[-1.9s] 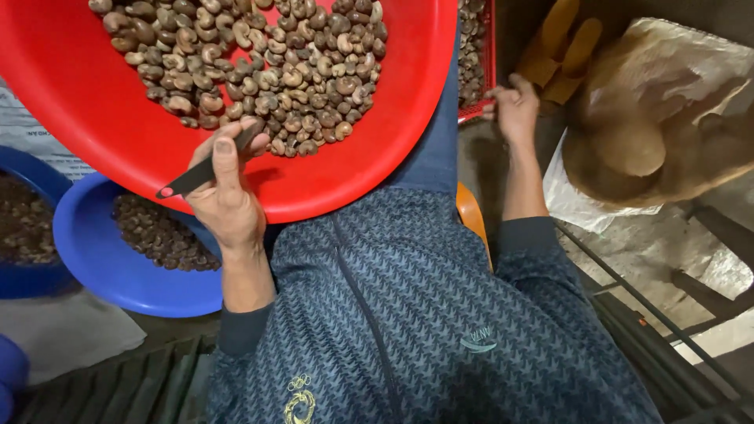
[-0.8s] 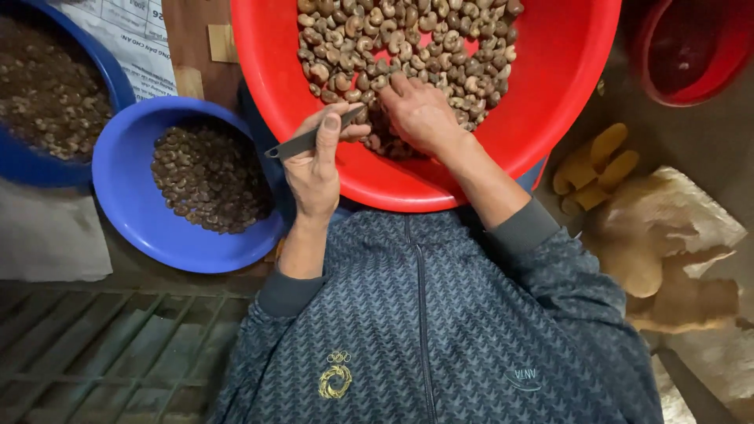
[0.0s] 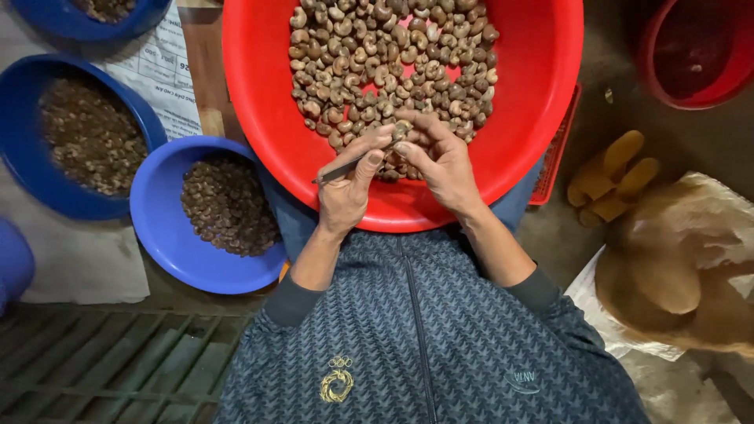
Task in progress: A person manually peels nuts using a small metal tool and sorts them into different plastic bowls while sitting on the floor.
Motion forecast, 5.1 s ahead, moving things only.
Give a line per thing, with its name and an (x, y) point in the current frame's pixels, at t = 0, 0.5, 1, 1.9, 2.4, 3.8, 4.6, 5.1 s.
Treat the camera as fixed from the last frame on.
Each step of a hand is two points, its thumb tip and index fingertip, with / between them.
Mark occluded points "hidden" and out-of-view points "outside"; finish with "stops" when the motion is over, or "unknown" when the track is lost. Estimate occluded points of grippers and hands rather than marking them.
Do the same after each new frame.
left hand: (383, 152)/(393, 138) (383, 155)/(391, 145) (380, 158)/(388, 146) (377, 152)/(389, 141) (374, 147)/(388, 137) (386, 163)/(397, 151) (363, 141)/(374, 136) (367, 145)/(375, 133)
right hand: (404, 146)/(405, 115) (406, 148)/(399, 127) (404, 154)/(394, 124) (400, 158)/(397, 131) (395, 156)/(396, 125) (403, 157)/(407, 124) (574, 137)/(578, 131) (600, 124)/(615, 105)

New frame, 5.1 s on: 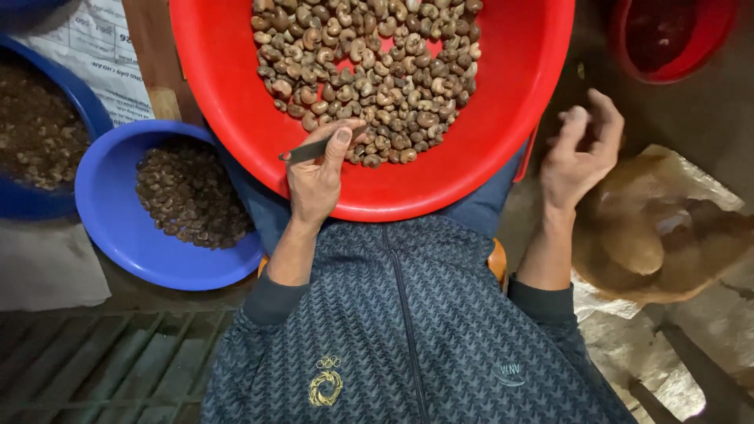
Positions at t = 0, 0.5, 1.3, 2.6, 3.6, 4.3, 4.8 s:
small dark metal knife: (320, 147) (308, 158) (319, 164) (322, 160) stops
left hand: (346, 136)/(355, 123) (337, 139)/(346, 131) (349, 147)/(365, 130) (350, 152)/(369, 143) (353, 143)/(370, 134) (358, 144)/(374, 132) (359, 143)/(372, 132)
right hand: (579, 113)/(593, 94) (420, 124)/(418, 113) (385, 136)/(381, 107) (385, 152)/(393, 119) (380, 154)/(392, 123) (391, 145)/(406, 120) (380, 148)/(392, 122)

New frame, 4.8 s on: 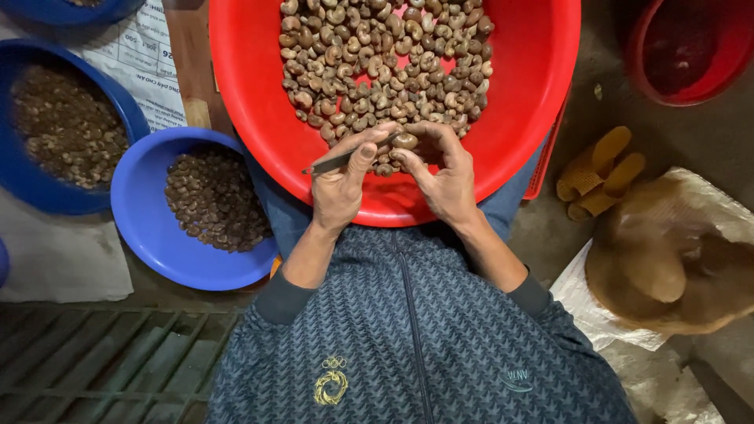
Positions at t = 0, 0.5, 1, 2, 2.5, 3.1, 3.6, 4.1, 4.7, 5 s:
small dark metal knife: (344, 160) (349, 163) (345, 162) (347, 169) (354, 169) (340, 151) (344, 147) (303, 169) (305, 168) (324, 151)
left hand: (377, 145)/(390, 134) (381, 148)/(392, 136) (379, 148)/(391, 139) (379, 157)/(393, 142) (394, 158)/(404, 146) (366, 136)/(379, 132) (366, 135)/(377, 126) (323, 153)/(339, 142) (331, 156)/(339, 140) (347, 139)/(358, 125)
right hand: (396, 152)/(410, 127) (394, 153)/(400, 137) (401, 153)/(404, 134) (417, 147)/(413, 130) (414, 157)/(410, 139) (556, 145)/(558, 144) (585, 149)/(597, 140) (402, 75)/(399, 51) (382, 47)/(380, 11) (403, 103)/(396, 90)

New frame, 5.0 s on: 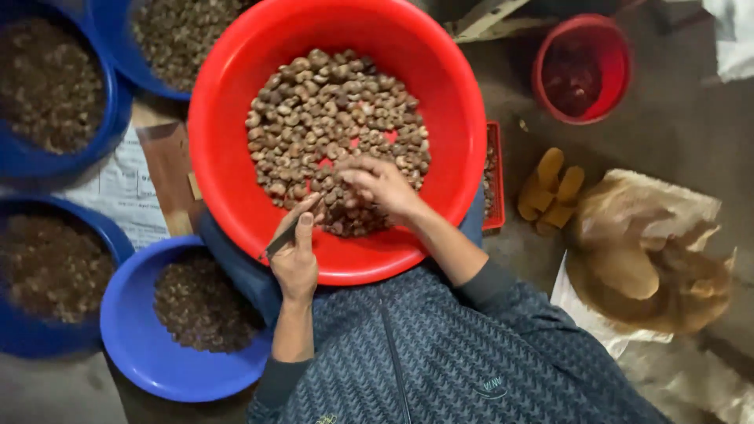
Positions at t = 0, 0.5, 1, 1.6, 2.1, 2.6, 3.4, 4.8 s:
small dark metal knife: (290, 232) (310, 229) (307, 235) (306, 234) (302, 233) (304, 238) (303, 234) (309, 238)
left hand: (307, 216)/(313, 203) (335, 216)/(339, 205) (337, 220)/(342, 209) (335, 219)/(340, 209) (329, 220)/(336, 210) (330, 220)/(336, 209) (327, 219)/(338, 211) (337, 223)/(343, 214)
right hand: (347, 175)/(339, 166) (355, 206)/(346, 180) (356, 215)/(354, 188) (354, 221)/(357, 194) (358, 214)/(363, 193) stops

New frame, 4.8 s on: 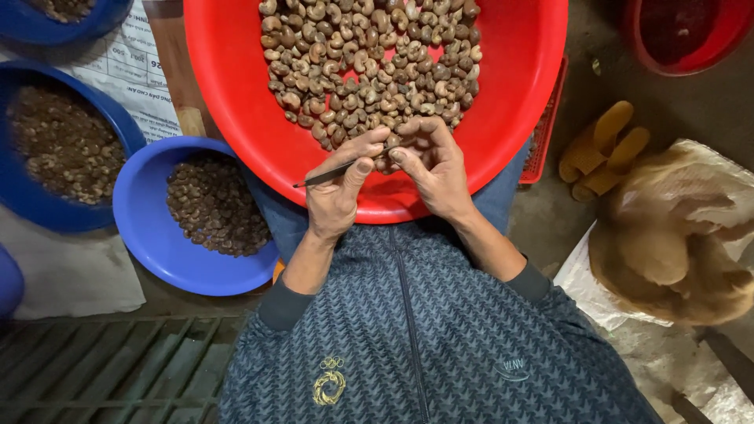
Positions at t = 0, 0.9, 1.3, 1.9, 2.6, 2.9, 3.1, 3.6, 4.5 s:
small dark metal knife: (337, 172) (333, 172) (338, 169) (327, 152) (311, 172) (303, 174) (303, 173) (296, 178) (332, 177)
pale brown cashew nut: hidden hidden hidden hidden hidden hidden hidden (374, 91) (379, 139)
left hand: (372, 161)/(381, 151) (366, 160)/(375, 147) (370, 157)/(376, 146) (352, 141)/(358, 126) (330, 162)/(339, 147) (322, 164)/(332, 149) (324, 162)/(331, 144) (316, 160)/(330, 143) (359, 162)/(374, 147)
right hand: (396, 152)/(402, 127) (391, 157)/(400, 132) (400, 155)/(407, 131) (589, 129)/(607, 119) (406, 44)/(398, 13) (406, 54)/(394, 24) (400, 60)/(397, 34) (382, 92)/(382, 76) (381, 156)/(388, 135)

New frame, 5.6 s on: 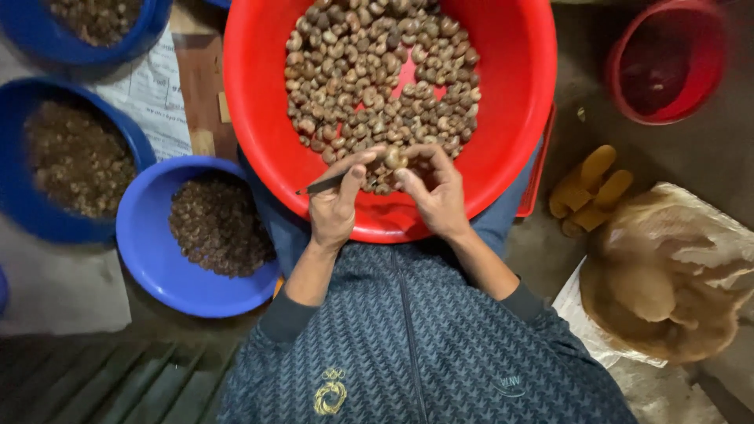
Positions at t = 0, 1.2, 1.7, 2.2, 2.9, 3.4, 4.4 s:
right hand: (401, 171)/(406, 153) (396, 173)/(401, 156) (398, 174)/(400, 155) (399, 172)/(401, 157) (394, 172)/(400, 157) (383, 173)/(390, 152) (391, 170)/(393, 150)

